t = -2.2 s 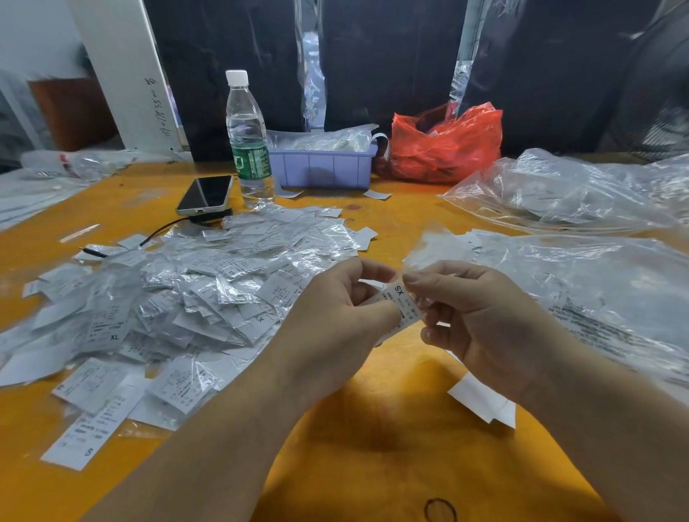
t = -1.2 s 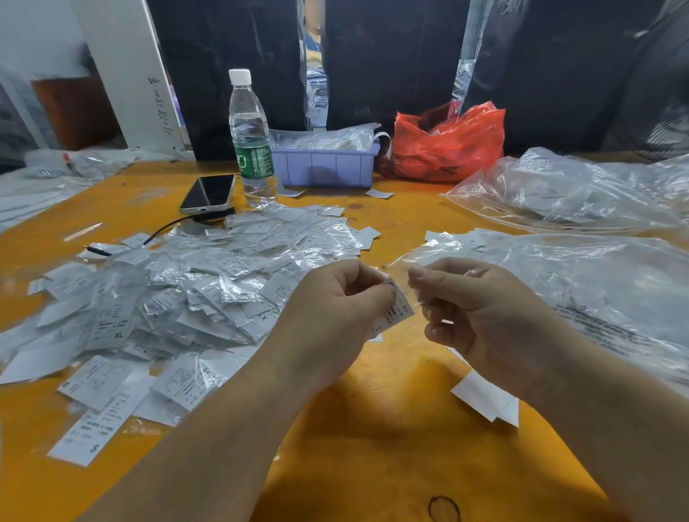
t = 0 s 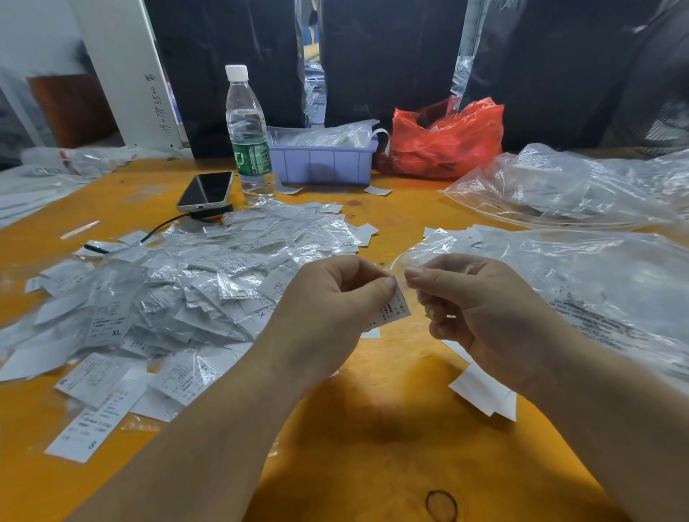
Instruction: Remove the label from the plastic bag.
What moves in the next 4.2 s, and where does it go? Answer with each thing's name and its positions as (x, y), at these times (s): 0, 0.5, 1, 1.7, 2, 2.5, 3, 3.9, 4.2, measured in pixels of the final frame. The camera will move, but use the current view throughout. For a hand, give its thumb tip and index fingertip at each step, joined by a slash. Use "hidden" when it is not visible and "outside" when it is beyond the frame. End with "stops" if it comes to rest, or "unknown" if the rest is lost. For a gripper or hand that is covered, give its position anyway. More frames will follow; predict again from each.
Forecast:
white XS size label: (389, 305) (392, 309) (385, 304) (385, 306) (384, 309) (382, 308) (378, 294) (383, 301) (382, 296)
left hand: (394, 277)/(401, 291) (402, 281)/(409, 291) (393, 274)/(399, 280) (391, 278)/(397, 284) (400, 286)/(405, 281) (397, 286)/(403, 284) (389, 266)/(396, 276) (396, 278)/(406, 281) (387, 272)/(398, 271)
right hand: (401, 278)/(406, 292) (403, 270)/(412, 292) (396, 293)/(401, 300) (405, 273)/(411, 297) (407, 273)/(405, 291) (403, 285)/(401, 294) (400, 293)/(395, 304) (402, 291)/(401, 299) (397, 295)/(391, 303)

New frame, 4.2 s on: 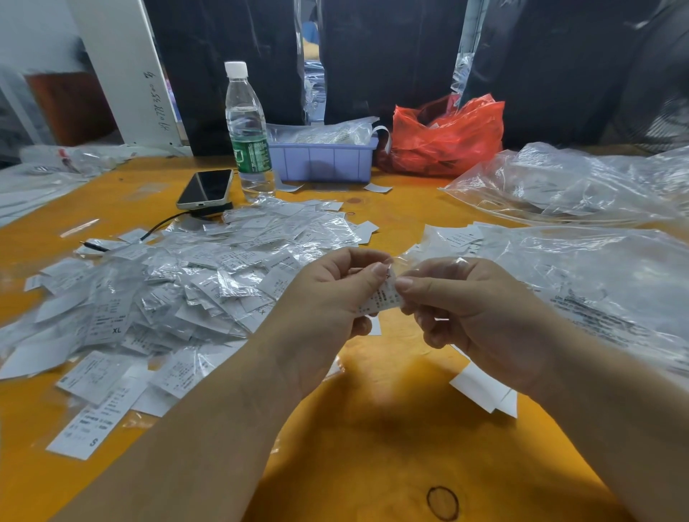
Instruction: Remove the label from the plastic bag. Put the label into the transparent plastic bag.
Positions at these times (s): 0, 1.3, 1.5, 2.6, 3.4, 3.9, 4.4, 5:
white XS size label: (382, 293) (421, 265) (419, 269) (365, 269) stops
small clear plastic bag: (422, 269) (421, 265) (419, 268) (367, 270) stops
white printed size label: hidden hidden hidden hidden (491, 360) (491, 346) (495, 333) (471, 309)
left hand: (387, 268)/(399, 268) (391, 271)/(391, 286) (385, 272)/(394, 276) (329, 281)/(321, 249) (491, 326)/(482, 322) (491, 325)/(487, 328) (489, 301)/(489, 301) (473, 298)/(480, 265)
right hand: (397, 291)/(392, 300) (400, 292)/(389, 280) (394, 294)/(385, 290) (408, 290)/(409, 287) (578, 315)/(572, 298) (596, 330)/(569, 313) (605, 322)/(581, 278) (523, 280)/(514, 263)

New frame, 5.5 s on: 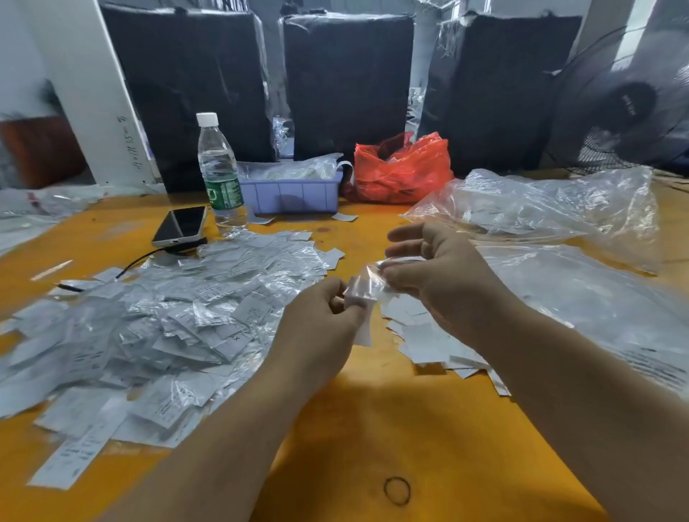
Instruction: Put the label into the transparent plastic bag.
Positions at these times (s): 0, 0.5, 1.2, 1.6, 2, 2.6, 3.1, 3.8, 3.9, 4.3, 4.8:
white printed size label: (362, 321) (340, 283) (339, 282) (342, 301) (339, 300) (329, 280) (373, 315) (380, 322) (382, 322) (376, 321) (373, 318)
small clear plastic bag: (372, 282) (373, 286) (373, 273) (368, 278) (383, 274) (389, 270) (393, 268) (393, 269) (394, 269) (391, 272) (390, 273)
left hand: (361, 300)/(360, 311) (333, 278)/(348, 293) (333, 294)/(359, 284) (351, 291)/(363, 275) (361, 306)/(353, 295) (324, 280)/(317, 291) (364, 301)/(367, 315) (373, 309)/(377, 322) (378, 309)/(381, 322) (368, 308)/(371, 322) (364, 308)/(370, 320)
right hand: (381, 276)/(384, 240) (378, 280)/(378, 275) (377, 294)/(366, 277) (373, 297)/(372, 289) (373, 295)/(377, 291) (385, 292)/(389, 281) (385, 288)/(394, 282) (385, 281)/(404, 287) (378, 283)/(405, 287) (376, 284)/(398, 291) (376, 291)/(385, 285)

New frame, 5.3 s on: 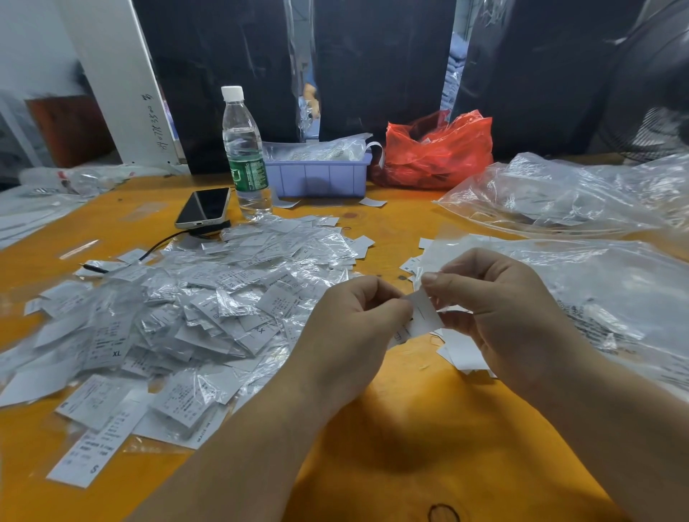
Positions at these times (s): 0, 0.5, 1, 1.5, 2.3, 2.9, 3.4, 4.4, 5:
white printed size label: (420, 315) (411, 310) (411, 311) (425, 319) (402, 298) (408, 308) (425, 282) (411, 281) (359, 333)
small clear plastic bag: (437, 266) (433, 271) (435, 270) (438, 268) (428, 276) (424, 284) (426, 280) (412, 278) (360, 331)
left hand: (406, 304)/(413, 318) (397, 301)/(404, 315) (396, 304)/(403, 314) (409, 312)/(421, 321) (389, 291)/(399, 299) (401, 300)/(415, 281) (407, 293)/(408, 296) (377, 280)/(390, 292) (341, 301)/(330, 275)
right hand: (418, 277)/(433, 283) (414, 288)/(426, 290) (416, 286)/(429, 280) (427, 279)/(432, 282) (406, 303)/(415, 291) (405, 302)/(414, 286) (408, 298)/(410, 278) (410, 281)/(394, 278) (459, 287)/(439, 279)

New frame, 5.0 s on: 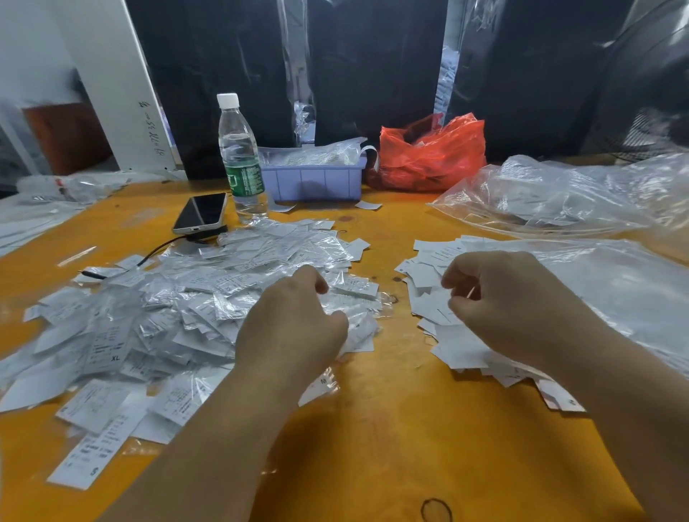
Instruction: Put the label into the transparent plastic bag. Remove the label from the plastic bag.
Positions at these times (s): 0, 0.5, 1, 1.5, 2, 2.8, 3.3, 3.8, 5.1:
white paper size label: hidden (453, 354) (452, 341) (408, 305) (434, 340) (453, 336) (455, 337) (528, 335) (497, 337)
left hand: (340, 305)/(328, 280) (405, 323)/(400, 306) (426, 334)/(424, 323) (427, 305)/(403, 301) (459, 346)/(433, 354) (445, 342)/(460, 299) (449, 341)/(465, 313) (519, 326)/(521, 342) (488, 328)/(493, 344)
right hand: (456, 290)/(435, 282) (476, 332)/(454, 339) (456, 317)/(455, 323) (418, 306)/(416, 311) (564, 309)/(536, 303) (557, 331)/(552, 304) (561, 336)/(556, 304) (563, 341)/(554, 304) (548, 326)/(543, 287)

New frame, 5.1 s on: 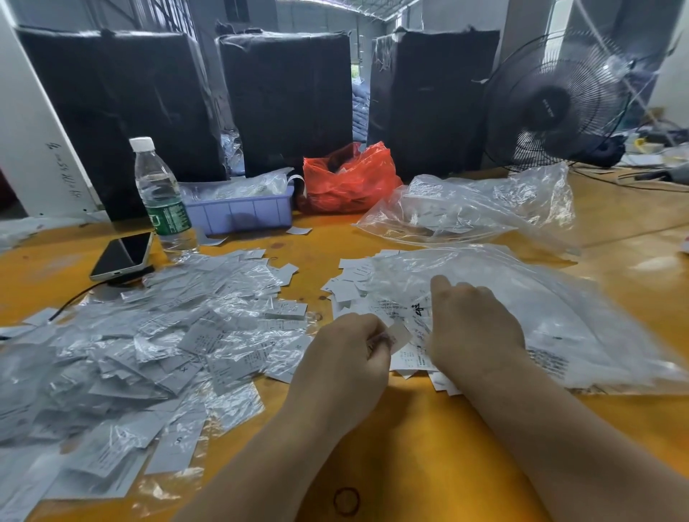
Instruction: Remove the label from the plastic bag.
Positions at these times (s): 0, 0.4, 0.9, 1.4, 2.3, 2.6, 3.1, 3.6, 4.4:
white paper size label: (394, 337) (357, 312) (316, 321) (277, 330) (280, 330) (277, 327) (272, 323) (272, 332) (279, 336)
small clear plastic bag: hidden (388, 279) (285, 303) (287, 318) (290, 316) (320, 308) (326, 303) (339, 293) (342, 304)
left hand: (386, 331)/(392, 344) (351, 311)/(358, 281) (274, 278)/(295, 310) (286, 307)/(296, 313) (286, 304)/(294, 311) (294, 310)/(309, 317) (264, 298)/(286, 304) (268, 303)/(287, 313) (276, 307)/(293, 316)
right hand: (439, 322)/(433, 289) (402, 293)/(396, 267) (305, 297)/(305, 255) (304, 328)/(301, 302) (298, 333)/(301, 290) (290, 345)/(294, 289) (354, 328)/(337, 331) (344, 323)/(340, 332) (355, 343)/(349, 334)

